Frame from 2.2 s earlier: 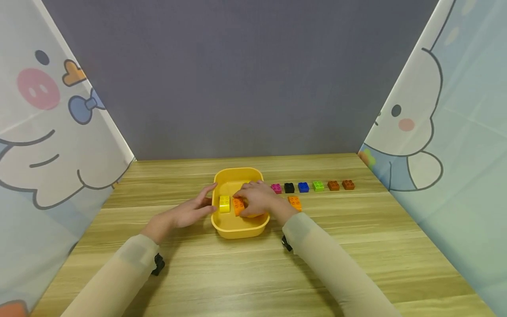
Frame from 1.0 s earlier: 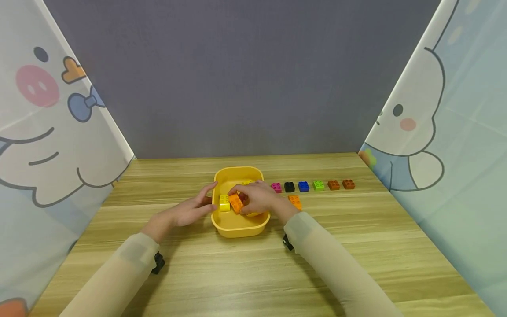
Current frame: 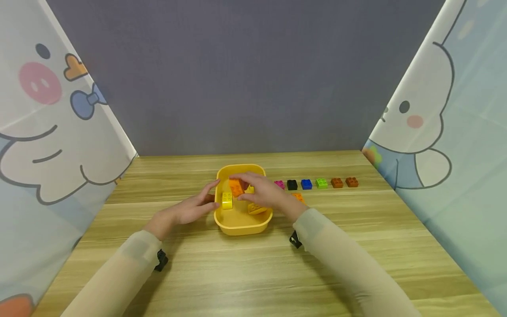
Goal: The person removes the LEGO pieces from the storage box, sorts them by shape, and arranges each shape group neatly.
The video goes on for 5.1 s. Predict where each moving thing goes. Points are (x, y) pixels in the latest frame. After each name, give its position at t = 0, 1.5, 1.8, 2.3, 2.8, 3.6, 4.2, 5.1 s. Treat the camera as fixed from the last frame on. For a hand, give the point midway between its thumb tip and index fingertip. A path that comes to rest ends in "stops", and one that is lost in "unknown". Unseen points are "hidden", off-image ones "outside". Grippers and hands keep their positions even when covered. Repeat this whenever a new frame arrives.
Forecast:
orange rectangular LEGO brick: (236, 188) (315, 194) (314, 198) stops
right hand: (232, 191) (316, 196) (315, 200) (313, 202) (314, 202) (290, 195) (244, 195) (229, 209)

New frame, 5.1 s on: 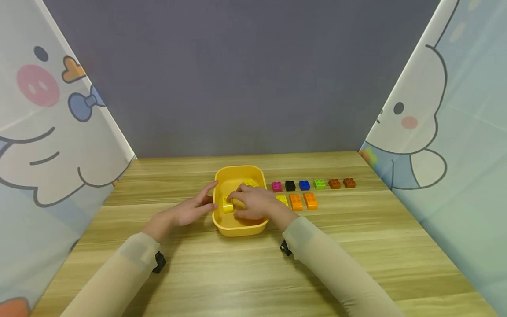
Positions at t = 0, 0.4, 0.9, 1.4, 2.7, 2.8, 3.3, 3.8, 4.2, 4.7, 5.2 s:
yellow rectangular LEGO brick: (227, 205) (232, 206) (235, 208) (236, 208) (234, 195) (235, 193) (263, 181) (307, 181) (325, 190) (326, 197) (325, 200)
right hand: (228, 210) (231, 213) (234, 215) (231, 211) (230, 198) (232, 197) (261, 185) (306, 184) (327, 192) (327, 199) (326, 200)

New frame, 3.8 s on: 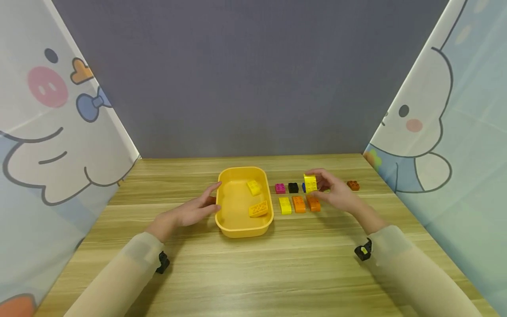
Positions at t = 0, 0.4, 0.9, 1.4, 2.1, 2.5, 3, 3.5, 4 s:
yellow rectangular LEGO brick: (311, 183) (329, 192) (329, 199) stops
right hand: (309, 186) (330, 195) (330, 201) (329, 202) (329, 203) (329, 202) (327, 194) (292, 193) (255, 198)

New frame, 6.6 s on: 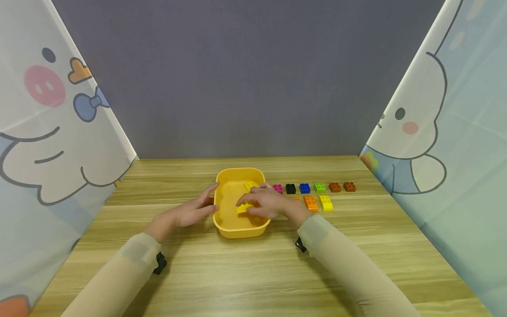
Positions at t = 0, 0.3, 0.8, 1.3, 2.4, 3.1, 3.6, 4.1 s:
yellow rectangular LEGO brick: (245, 208) (246, 207) (247, 200) (253, 186) (323, 187) (348, 201) (344, 202) (342, 202)
right hand: (240, 211) (242, 210) (239, 207) (246, 193) (324, 191) (350, 202) (347, 204) (345, 203)

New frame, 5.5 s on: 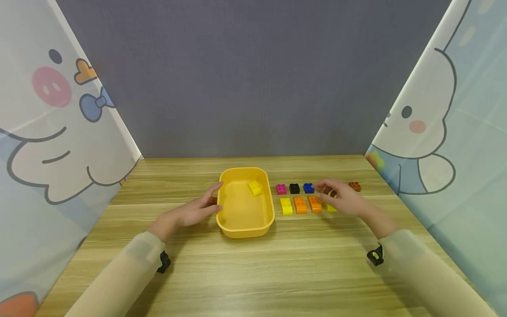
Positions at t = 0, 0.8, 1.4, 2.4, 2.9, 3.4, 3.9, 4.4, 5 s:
yellow rectangular LEGO brick: (255, 188) (255, 188) (251, 190) (242, 199) (239, 197) (237, 192) (258, 181) (296, 183) (352, 188)
right hand: (317, 194) (249, 182) (243, 192) (238, 200) (235, 200) (234, 194) (255, 183) (297, 186) (355, 190)

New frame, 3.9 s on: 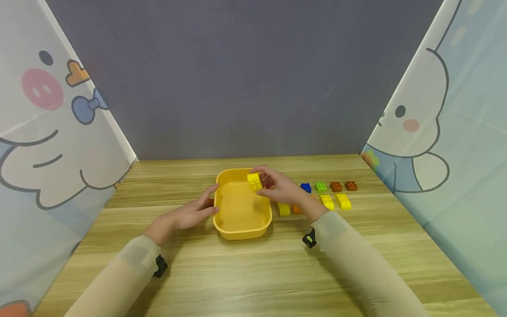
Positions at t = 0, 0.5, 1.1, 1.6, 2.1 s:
yellow rectangular LEGO brick: (255, 182) (294, 183) (348, 187) (361, 201) hidden
right hand: (252, 184) (294, 186) (352, 189) (366, 201) unknown

